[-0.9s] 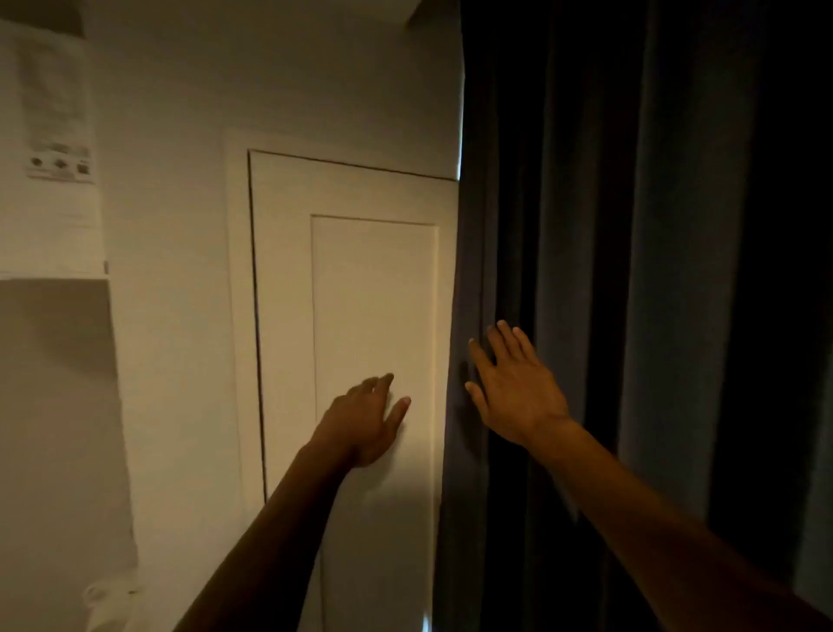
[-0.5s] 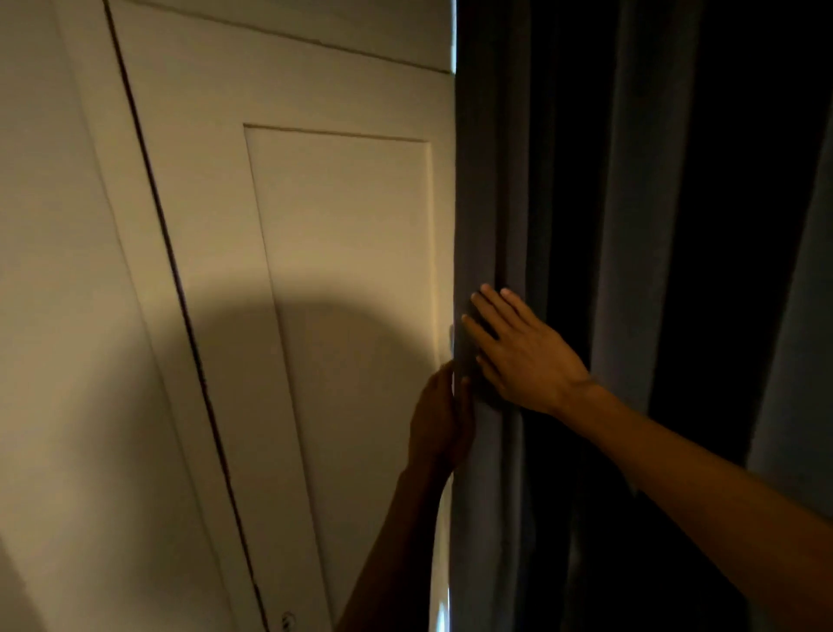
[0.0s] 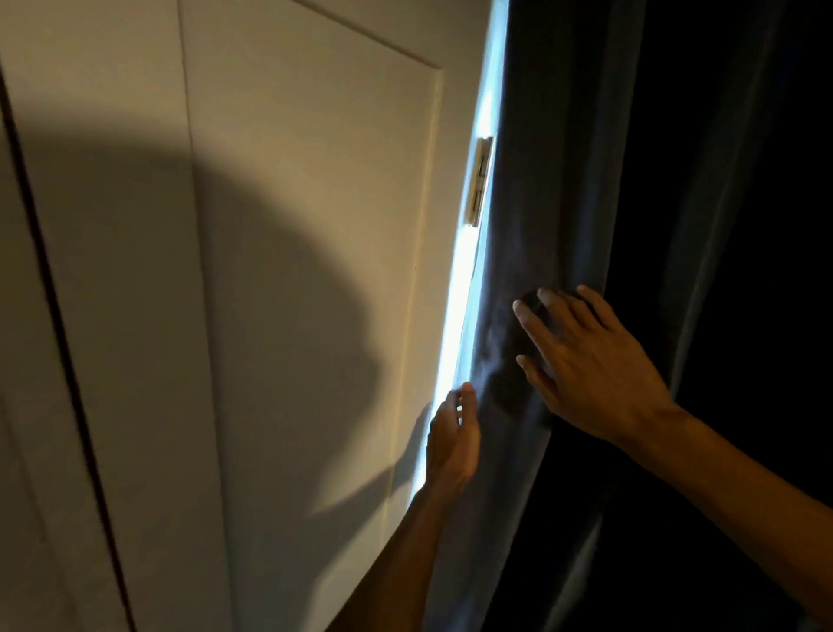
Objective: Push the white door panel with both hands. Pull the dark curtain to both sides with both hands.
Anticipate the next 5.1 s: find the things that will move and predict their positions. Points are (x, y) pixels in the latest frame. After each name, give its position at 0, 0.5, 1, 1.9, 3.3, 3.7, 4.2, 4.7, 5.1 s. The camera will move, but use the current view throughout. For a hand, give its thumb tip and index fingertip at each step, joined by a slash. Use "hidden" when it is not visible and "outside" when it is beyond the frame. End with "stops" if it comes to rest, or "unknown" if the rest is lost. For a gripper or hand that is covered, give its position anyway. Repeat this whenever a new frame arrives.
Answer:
dark gray curtain: (651, 313) (665, 325) (684, 329) outside hidden hidden hidden hidden hidden
left hand: (469, 389)/(478, 393) (481, 375)/(512, 387) (492, 388)/(530, 443) (819, 557)/(800, 552) unknown
right hand: (525, 357)/(531, 309) (475, 320)/(467, 275) (490, 345)/(531, 319) outside unknown

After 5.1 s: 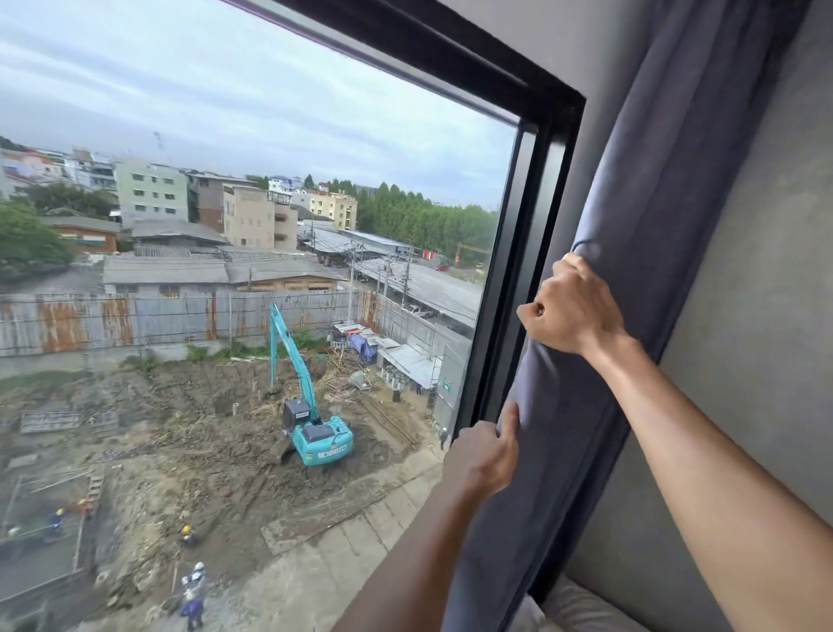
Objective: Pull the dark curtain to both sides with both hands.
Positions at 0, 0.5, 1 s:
dark gray curtain: (592, 384) (591, 310) (575, 324)
left hand: (516, 400)/(502, 454) (422, 395)/(419, 362) (321, 387)/(316, 325)
right hand: (540, 310)/(559, 320) (497, 326)/(507, 352) (426, 351)/(441, 338)

